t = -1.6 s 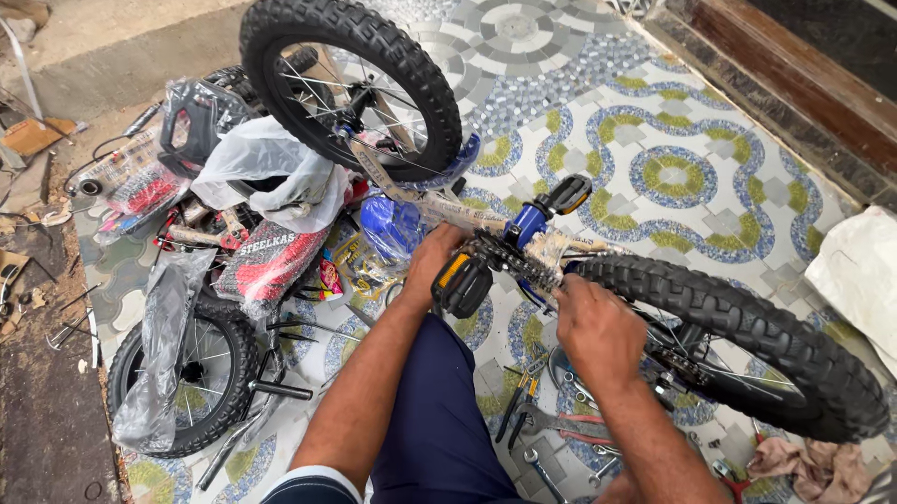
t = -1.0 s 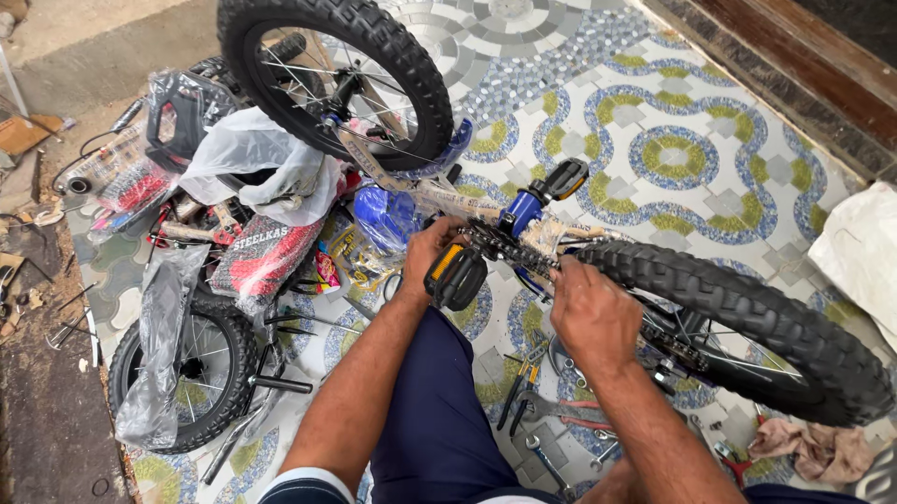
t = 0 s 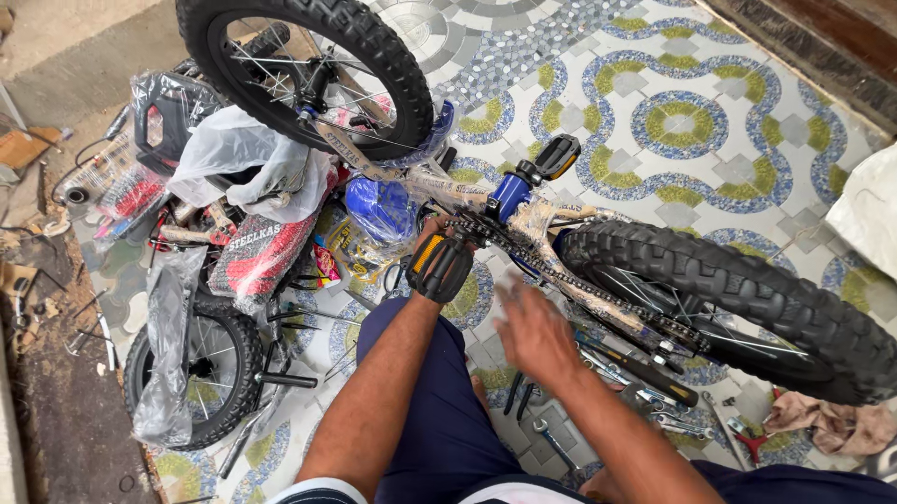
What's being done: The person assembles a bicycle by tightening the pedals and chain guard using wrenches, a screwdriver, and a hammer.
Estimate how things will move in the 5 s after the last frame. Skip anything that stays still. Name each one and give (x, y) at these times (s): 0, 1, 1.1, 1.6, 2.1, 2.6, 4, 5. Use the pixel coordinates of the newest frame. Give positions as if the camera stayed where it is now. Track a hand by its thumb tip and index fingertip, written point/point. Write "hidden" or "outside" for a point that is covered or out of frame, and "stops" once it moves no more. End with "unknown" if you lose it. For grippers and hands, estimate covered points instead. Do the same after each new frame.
left hand: (454, 223)/(459, 217) (456, 219)/(459, 230) (454, 223)/(455, 216) (482, 258)/(475, 245) (459, 240)/(472, 222) (451, 228)/(458, 216) (465, 226)/(470, 227) (466, 226)/(478, 234)
right hand: (498, 317)/(501, 288) (526, 270)/(531, 286) (524, 276)/(527, 285) (510, 276)/(532, 264) (515, 266)/(530, 250) (517, 257)/(522, 242) (536, 265)/(534, 291) (517, 291)/(536, 264)

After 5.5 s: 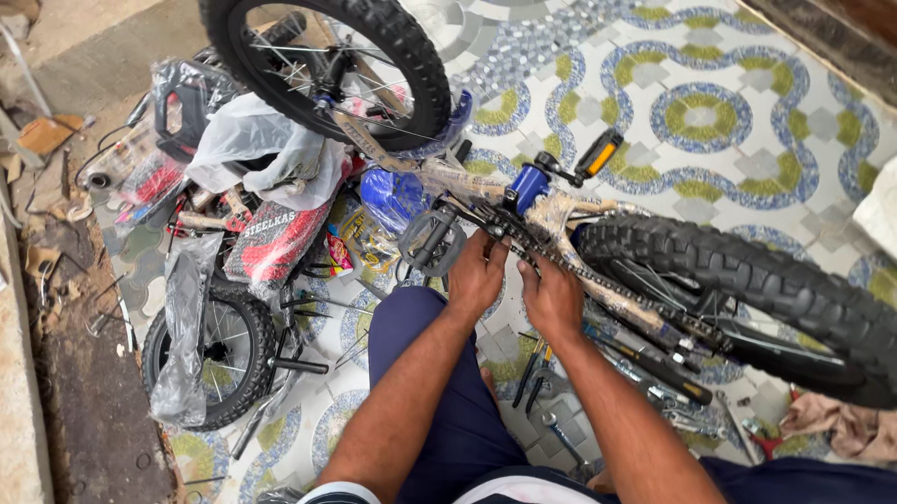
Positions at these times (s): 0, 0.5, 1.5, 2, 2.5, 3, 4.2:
small beige and blue bicycle: (521, 200) (519, 208) (513, 217) (518, 220) (522, 211) (518, 205) (536, 216)
black pedal with orange reflector: (432, 241) (432, 241) (482, 291) (487, 304) (496, 296) (427, 239) (484, 288)
left hand: (504, 243)/(494, 248) (460, 231)/(453, 209) (448, 252)/(480, 265) (457, 296)/(474, 300) (482, 303)/(462, 269) (446, 260)/(420, 212) (415, 67)/(352, 51)
right hand: (522, 265)/(529, 252) (558, 264)/(550, 242) (481, 336)/(492, 310) (476, 345)/(475, 330) (525, 366)/(523, 328) (604, 342)/(611, 319) (690, 331)/(661, 284)

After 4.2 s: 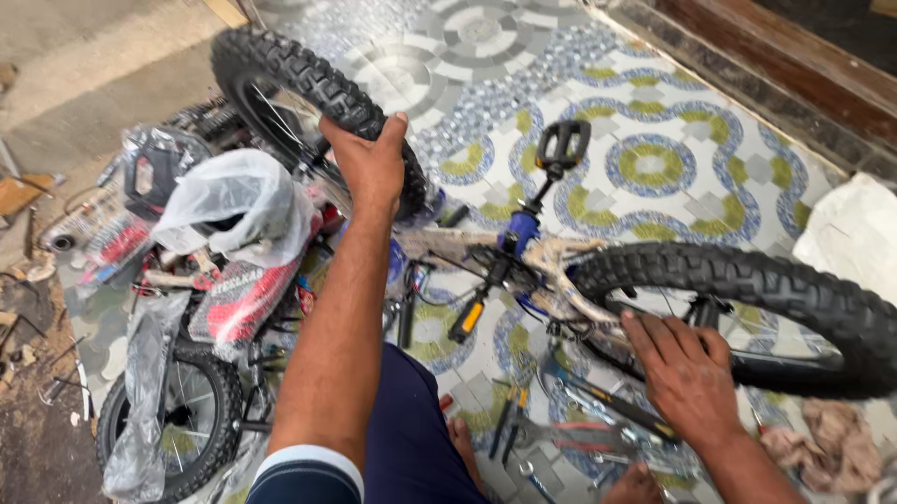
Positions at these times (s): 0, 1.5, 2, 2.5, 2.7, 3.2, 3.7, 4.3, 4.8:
small beige and blue bicycle: (514, 249) (510, 225) (502, 230) (508, 229) stops
black pedal with orange reflector: (467, 318) (518, 319) (505, 325) (464, 303) (506, 319) (419, 268) (499, 291) (441, 289) (508, 328)
blue claw hammer with black and yellow handle: (614, 403) (573, 382) (683, 311) (668, 168) (673, 135) (690, 130) (693, 136) (701, 138) (684, 155)
left hand: (400, 114)/(341, 99) (524, 342)/(510, 336) (512, 344)/(498, 331) (476, 311)/(458, 292) (517, 333)/(497, 329) (429, 282)/(414, 270) (512, 300)/(495, 303) (455, 299)/(431, 275) (515, 297)/(503, 311)
right hand: (659, 354)/(630, 310) (567, 410)/(577, 405) (729, 410)/(715, 322) (660, 269)/(632, 237) (632, 255)/(616, 248) (644, 255)/(639, 259) (643, 253)/(649, 264) (643, 256)/(658, 266) (651, 271)/(632, 237)

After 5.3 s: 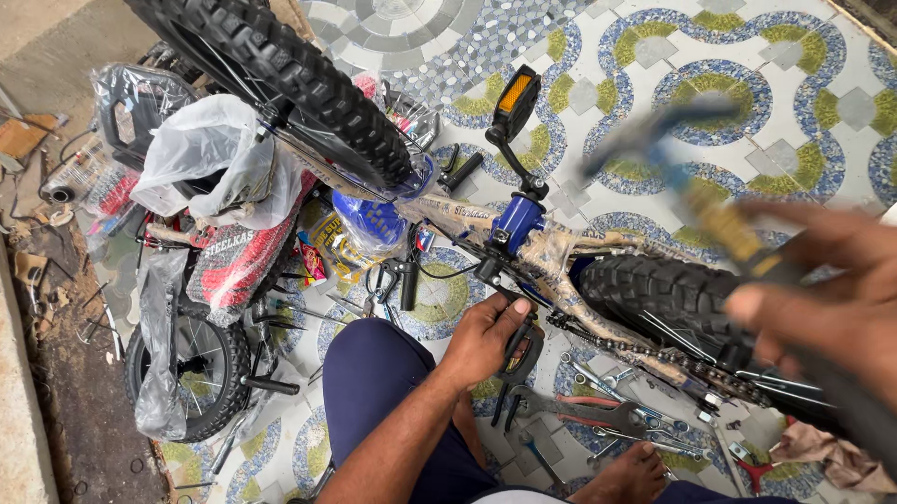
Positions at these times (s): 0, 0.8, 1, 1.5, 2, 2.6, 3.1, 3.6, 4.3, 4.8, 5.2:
black pedal with orange reflector: (519, 350) (513, 350) (514, 349) (513, 353) (504, 352) (503, 364) (401, 295) (492, 336) (477, 319) (396, 277) (503, 357)
blue claw hammer with black and yellow handle: (757, 266) (712, 303) (872, 224) (874, 196) (737, 293) (684, 315) (685, 312) (682, 316) (683, 316) (694, 315) (696, 317)
left hand: (526, 303)/(525, 325) (520, 304)/(523, 321) (523, 301)/(526, 318) (519, 301)/(524, 320) (513, 327)/(511, 312) (516, 374)/(510, 361) (416, 311)/(408, 298) (501, 348)/(477, 336) (490, 327)/(464, 314) (408, 275)/(397, 273) (499, 357)/(496, 339)
right hand: (728, 292)/(740, 203) (781, 244)/(802, 223) (765, 253)/(777, 256) (755, 293)/(750, 297) (682, 314)/(662, 225) (655, 328)/(652, 271) (651, 324)/(652, 266) (648, 326)/(644, 267) (654, 325)/(658, 269) (667, 331)/(664, 274) (671, 330)/(670, 268)

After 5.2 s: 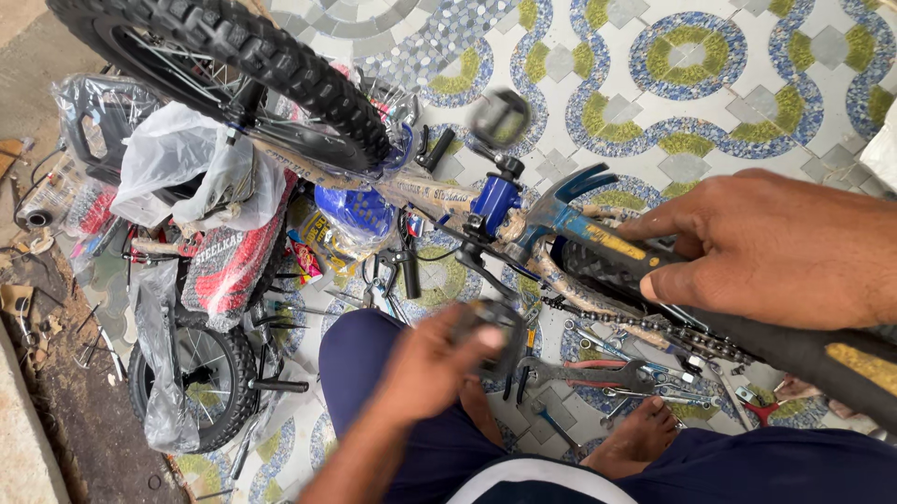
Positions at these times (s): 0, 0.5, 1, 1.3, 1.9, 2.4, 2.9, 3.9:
black pedal with orange reflector: (493, 337) (504, 327) (374, 270) (457, 296) (499, 326) (506, 331) (505, 328) (495, 335)
blue claw hammer with black and yellow handle: (676, 277) (678, 277) (664, 272) (650, 271) (676, 301) (771, 211) (836, 120) (696, 281)
left hand: (489, 338)/(486, 321) (510, 331)/(492, 331) (380, 273)/(362, 279) (475, 303)/(446, 292) (496, 280)/(498, 295) (502, 285)/(508, 299) (504, 284)/(499, 304) (493, 293)/(498, 291)
right hand: (650, 292)/(647, 232) (657, 291)/(656, 233) (648, 285)/(647, 235) (628, 282)/(625, 235) (654, 339)/(644, 249) (724, 229)/(761, 131) (660, 321)/(669, 245) (660, 301)/(668, 216)

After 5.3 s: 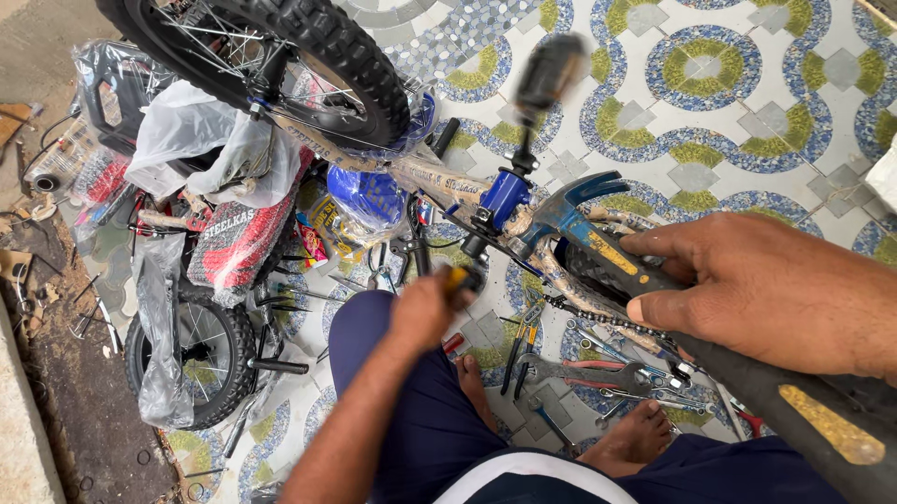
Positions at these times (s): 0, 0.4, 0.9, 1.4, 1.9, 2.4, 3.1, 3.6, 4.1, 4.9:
black pedal with orange reflector: (461, 281) (416, 273) (502, 318) (411, 260) (483, 298) (489, 300) (483, 297) (474, 294) (480, 297) (393, 264)
blue claw hammer with black and yellow handle: (662, 294) (662, 293) (663, 293) (664, 295) (669, 300) (794, 197) (655, 320) (679, 287) (661, 277) (658, 277)
left hand: (475, 293)/(450, 273) (418, 287)/(410, 275) (510, 336)/(483, 327) (425, 257)/(402, 241) (494, 263)/(479, 274) (497, 265)/(483, 279) (493, 264)/(476, 280) (494, 298)/(466, 260) (500, 303)/(477, 289) (409, 264)/(395, 258)
right hand: (641, 313)/(639, 255) (651, 315)/(652, 254) (645, 311)/(647, 250) (652, 314)/(654, 260) (666, 328)/(659, 260) (748, 224)/(769, 152) (650, 350)/(645, 262) (667, 310)/(647, 242) (647, 301)/(626, 238) (645, 301)/(635, 241)

